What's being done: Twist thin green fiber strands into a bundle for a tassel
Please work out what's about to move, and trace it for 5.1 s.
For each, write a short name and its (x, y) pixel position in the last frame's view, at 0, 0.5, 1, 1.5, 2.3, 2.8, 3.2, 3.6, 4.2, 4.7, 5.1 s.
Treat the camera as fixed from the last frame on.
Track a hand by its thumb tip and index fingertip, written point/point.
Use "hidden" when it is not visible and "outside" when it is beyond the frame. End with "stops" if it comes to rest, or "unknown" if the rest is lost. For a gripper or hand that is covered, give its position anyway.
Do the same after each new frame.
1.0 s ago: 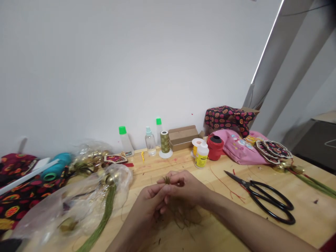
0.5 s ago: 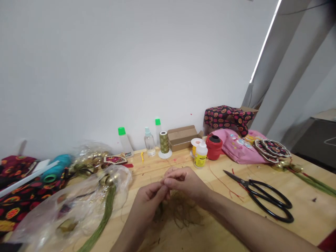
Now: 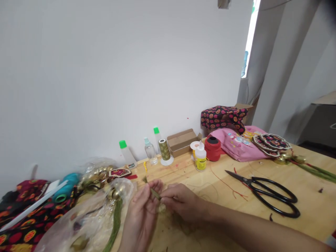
green fiber bundle: (154, 193) (114, 210) (130, 211) (128, 211) (145, 208) (163, 202) (166, 197) (165, 198) (142, 207) (147, 208) (161, 202)
loose tangle of green fibers: (188, 224) (182, 211) (176, 211) (192, 214) (185, 216) stops
left hand: (150, 186)/(153, 181) (94, 191)/(88, 188) (118, 187)/(112, 186) (113, 188)/(108, 187) (144, 186)/(144, 185) (166, 187)/(172, 187) (169, 187)/(176, 181) (168, 187)/(173, 183) (137, 183)/(138, 181) (146, 183)/(148, 181) (164, 189)/(169, 192)
right hand: (161, 200)/(167, 214) (179, 180)/(177, 185) (151, 229)/(147, 203) (194, 202)/(193, 205) (198, 182)/(196, 187) (176, 187)/(177, 191) (170, 186)/(169, 190) (170, 192)/(165, 193) (207, 194)/(205, 194) (203, 189)/(205, 193) (176, 181)/(177, 186)

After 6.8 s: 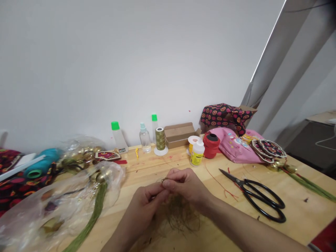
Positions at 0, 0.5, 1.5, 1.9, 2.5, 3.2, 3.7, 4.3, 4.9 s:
green fiber bundle: (163, 188) (124, 189) (140, 187) (151, 187) (152, 192) stops
left hand: (170, 191)/(171, 203) (121, 169)/(123, 167) (143, 173)/(147, 173) (155, 177)/(163, 180) (157, 177)/(160, 184) (157, 178)/(161, 183) (157, 178)/(158, 190) (157, 178)/(160, 187) (157, 177)/(161, 186)
right hand: (164, 182)/(164, 192) (167, 192)/(165, 192) (158, 175)/(159, 180) (158, 175)/(157, 179) (162, 169)/(159, 169) (160, 170)/(160, 175) (159, 176)/(156, 170) (161, 172)/(160, 176) (160, 172)/(159, 177)

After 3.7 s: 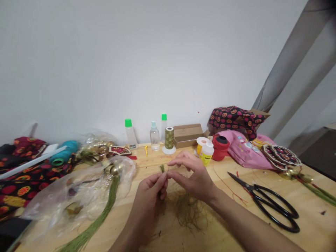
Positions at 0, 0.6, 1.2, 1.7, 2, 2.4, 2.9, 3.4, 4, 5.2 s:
green fiber bundle: (162, 188) (162, 187) (163, 188) (164, 184) (154, 176) (121, 184) (136, 187) (147, 186) (149, 186) (167, 191)
loose tangle of green fibers: (190, 210) (190, 210) (190, 210) (190, 210) (190, 210) (190, 210) (192, 192) (191, 190) (189, 205) (189, 205)
left hand: (168, 174)/(169, 186) (167, 174)/(170, 183) (168, 174)/(171, 182) (167, 174)/(170, 176) (146, 165)/(151, 164) (110, 162)/(107, 158) (135, 164)/(136, 162) (148, 168)/(151, 168) (156, 170)/(159, 172) (170, 178)/(175, 176)
right hand: (171, 172)/(167, 166) (171, 169)/(171, 172) (171, 168)/(170, 173) (169, 167)/(163, 161) (157, 188)/(155, 197) (181, 181)/(175, 182) (193, 180)/(191, 181) (194, 178)/(190, 177) (169, 186)/(169, 187) (173, 186)/(175, 188)

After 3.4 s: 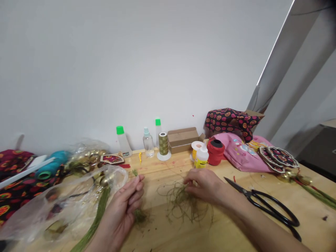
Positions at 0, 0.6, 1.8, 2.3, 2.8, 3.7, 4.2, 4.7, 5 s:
green fiber bundle: (138, 199) (139, 199) (158, 203) (156, 202) (161, 201) (136, 206) (134, 207) (135, 205) (177, 204)
loose tangle of green fibers: (185, 200) (184, 217) (184, 217) (184, 217) (184, 217) (184, 217) (182, 207) (184, 205) (193, 207)
left hand: (139, 178)/(142, 179) (147, 180)/(150, 182) (161, 189)/(167, 187) (158, 186)/(165, 185) (167, 190)/(169, 207) (132, 178)/(131, 175) (138, 177)/(140, 177) (148, 182)/(153, 187) (179, 212)/(187, 207)
right hand: (188, 187)/(184, 185) (163, 196)/(162, 197) (166, 197)/(167, 200) (166, 203)/(167, 204) (168, 187)/(167, 191) (156, 218)/(152, 225) (171, 185)/(169, 186) (189, 197)/(185, 199) (197, 192)/(200, 199)

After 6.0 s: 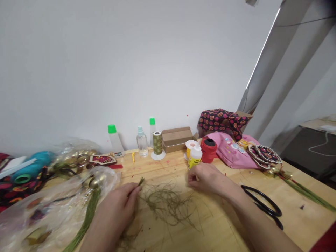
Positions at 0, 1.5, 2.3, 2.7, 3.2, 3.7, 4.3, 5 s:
green fiber bundle: (138, 190) (162, 192) (156, 190) (157, 190) (154, 190) (154, 191) (159, 193) (147, 193)
left hand: (140, 188)/(140, 195) (167, 195)/(170, 207) (161, 191)/(165, 201) (162, 191)/(168, 194) (158, 186)/(166, 179) (160, 186)/(168, 179) (164, 193)/(165, 210) (142, 183)/(146, 181)
right hand: (194, 182)/(194, 185) (174, 188)/(172, 193) (163, 185)/(161, 191) (162, 186)/(163, 193) (158, 189)/(159, 193) (159, 188)/(163, 190) (164, 183)/(163, 187) (151, 203)/(156, 221)

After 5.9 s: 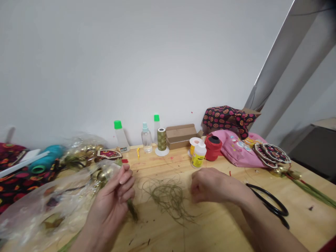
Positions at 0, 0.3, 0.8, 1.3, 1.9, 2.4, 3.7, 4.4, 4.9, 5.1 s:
green fiber bundle: (129, 202) (132, 202) (134, 202) (157, 192) (161, 194) (160, 194) (164, 189) (162, 187) (168, 186) (166, 186)
left hand: (124, 170)/(126, 168) (130, 171)/(131, 170) (134, 172)/(136, 172) (161, 177)/(169, 175) (166, 181)/(172, 178) (165, 181)/(171, 180) (170, 186)/(169, 203) (170, 188)/(171, 198) (172, 189)/(168, 208) (173, 191)/(175, 202)
right hand: (198, 199)/(195, 199) (193, 208)/(190, 212) (185, 229)/(183, 233) (166, 184)/(169, 188) (168, 177)/(168, 182) (169, 181)/(165, 182) (168, 179)/(166, 196) (166, 183)/(166, 200) (168, 183)/(172, 192) (166, 182)/(168, 188)

